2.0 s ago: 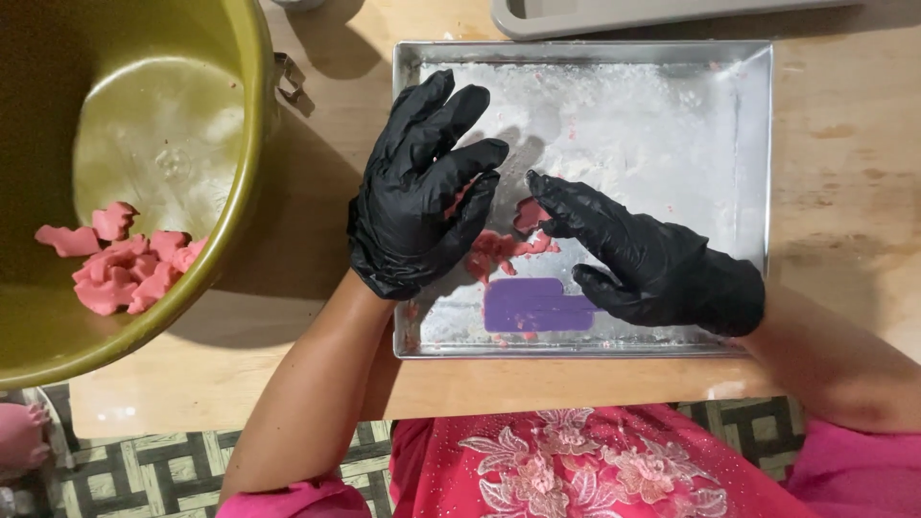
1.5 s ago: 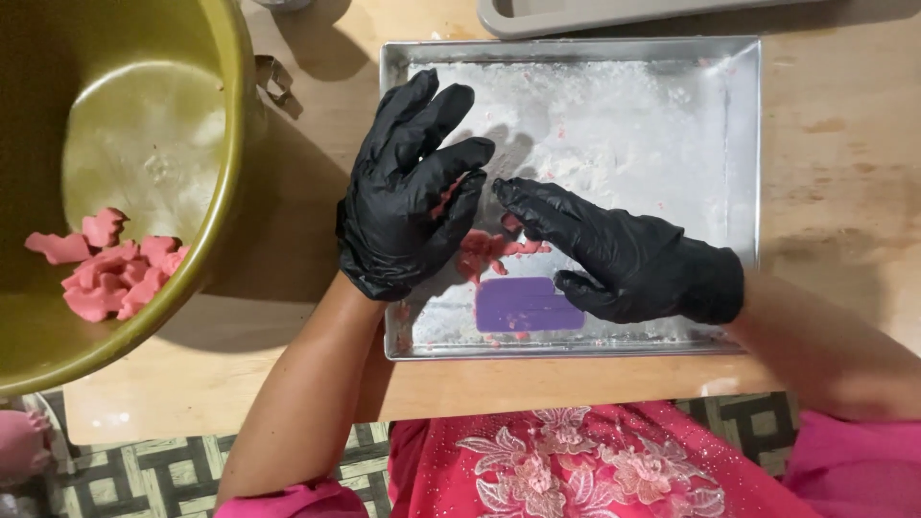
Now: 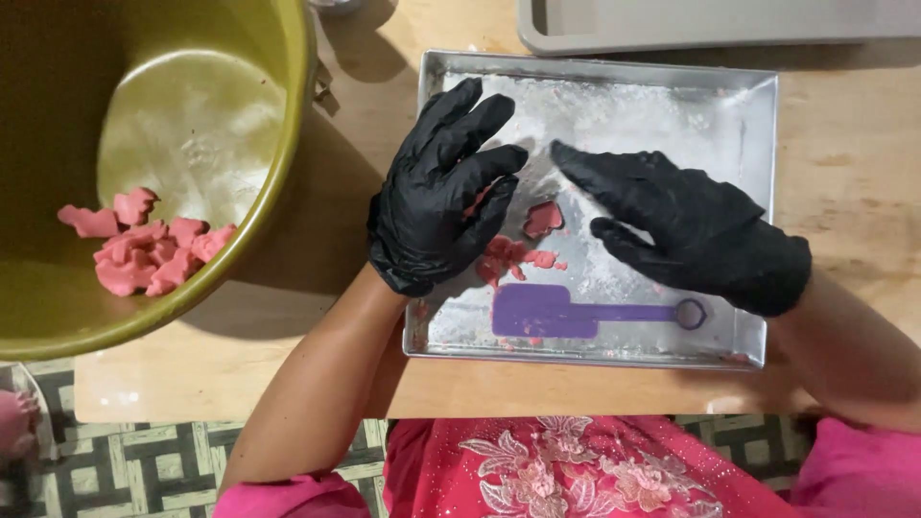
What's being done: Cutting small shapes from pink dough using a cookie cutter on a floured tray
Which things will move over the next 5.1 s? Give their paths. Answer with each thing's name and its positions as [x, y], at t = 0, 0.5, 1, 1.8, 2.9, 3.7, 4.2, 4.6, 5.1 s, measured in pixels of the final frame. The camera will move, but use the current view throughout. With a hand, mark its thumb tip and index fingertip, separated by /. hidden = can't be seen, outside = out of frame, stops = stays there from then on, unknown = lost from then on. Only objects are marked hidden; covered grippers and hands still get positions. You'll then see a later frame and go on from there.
small metal cookie cutter: [543, 219] hidden hidden hidden [572, 224] [566, 221] hidden hidden hidden
small pink dough shape: [543, 219] hidden hidden hidden [571, 228] [564, 223] hidden hidden hidden
right hand: [594, 226]/[565, 159] [548, 242]/[519, 208] [549, 218]/[514, 196] [577, 222]/[529, 201] [578, 223]/[532, 190] [560, 236]/[530, 174] [566, 228]/[535, 192] [573, 220]/[528, 202] [591, 224]/[526, 215]

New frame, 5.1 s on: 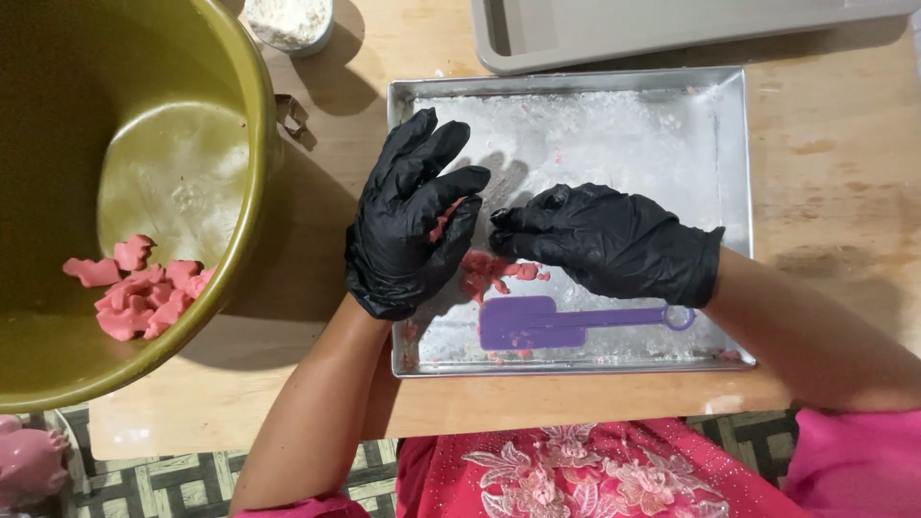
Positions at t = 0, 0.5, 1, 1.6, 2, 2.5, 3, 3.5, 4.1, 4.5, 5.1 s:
small metal cookie cutter: hidden hidden hidden hidden hidden hidden hidden [558, 204] [579, 184] [560, 187] [549, 190]
small pink dough shape: hidden hidden hidden hidden hidden hidden hidden [560, 205] [575, 183] [558, 187] [549, 190]
left hand: [464, 200]/[477, 170] [463, 198]/[475, 168] [462, 199]/[475, 165] [465, 199]/[476, 167] [462, 199]/[477, 167] [465, 206]/[480, 174] [467, 201]/[480, 169] [495, 208]/[507, 165] [573, 218]/[577, 137] [571, 215]/[560, 141] [560, 222]/[550, 142]
right hand: [562, 236]/[494, 234] [568, 234]/[497, 231] [532, 256]/[500, 208] [548, 233]/[499, 214] [550, 247]/[503, 213] [557, 241]/[508, 218] [544, 240]/[502, 219] [539, 220]/[526, 154] [559, 215]/[578, 122] [546, 211]/[573, 106] [549, 214]/[558, 132]

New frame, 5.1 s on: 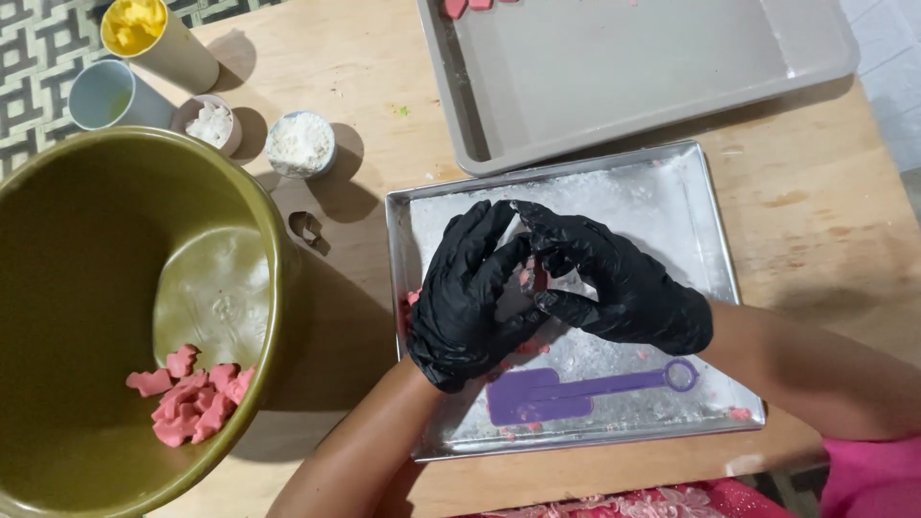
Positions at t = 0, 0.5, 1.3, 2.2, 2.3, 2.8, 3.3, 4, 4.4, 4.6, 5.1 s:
small metal cookie cutter: [532, 273] [531, 283] [539, 302] [541, 309] [541, 311] [544, 313] [544, 314] [544, 319] [540, 315] [541, 313] [530, 316]
small pink dough shape: [532, 273] [531, 283] [541, 303] [543, 310] [543, 313] [545, 315] [544, 315] [543, 319] [543, 316] [545, 312] [538, 285]
left hand: [548, 298]/[527, 232] [545, 307]/[533, 236] [551, 329]/[549, 254] [548, 326]/[551, 266] [549, 332]/[551, 270] [554, 329]/[556, 270] [556, 340]/[555, 268] [553, 343]/[558, 274] [557, 335]/[559, 270] [552, 344]/[555, 267] [551, 334]/[550, 267]
right hand: [535, 294]/[531, 225] [535, 285]/[531, 217] [547, 288]/[531, 226] [542, 288]/[520, 223] [543, 289]/[521, 224] [539, 292]/[518, 225] [546, 297]/[526, 238] [537, 306]/[517, 247] [551, 309]/[523, 239] [558, 307]/[519, 229] [568, 271]/[517, 222]

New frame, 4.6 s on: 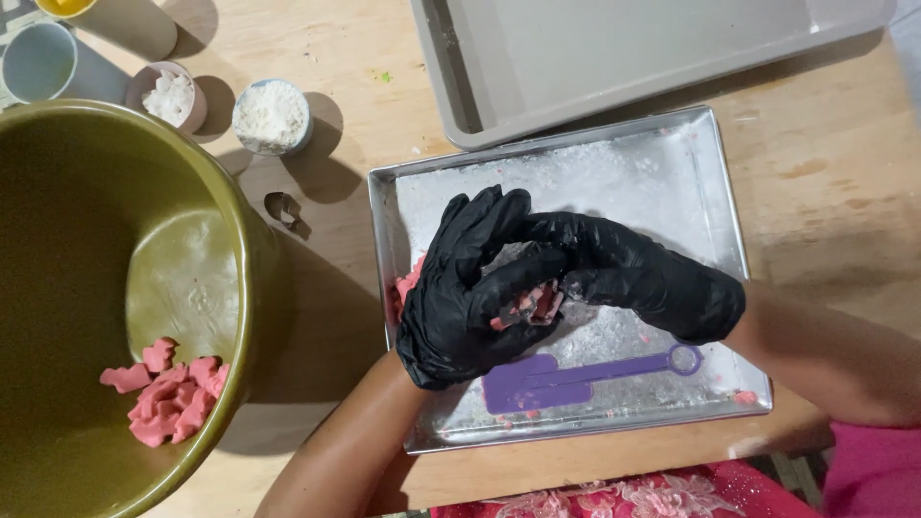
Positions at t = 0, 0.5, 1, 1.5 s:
small metal cookie cutter: [540, 302] [528, 306] [481, 263] [474, 263]
small pink dough shape: [544, 301] [537, 273] [535, 263] [563, 49]
left hand: [552, 336]/[555, 252] [552, 326]/[550, 253] [523, 269]/[471, 204] [505, 277]/[466, 218]
right hand: [558, 295]/[515, 209] [570, 257]/[512, 201] [537, 259]/[513, 201] [564, 41]/outside

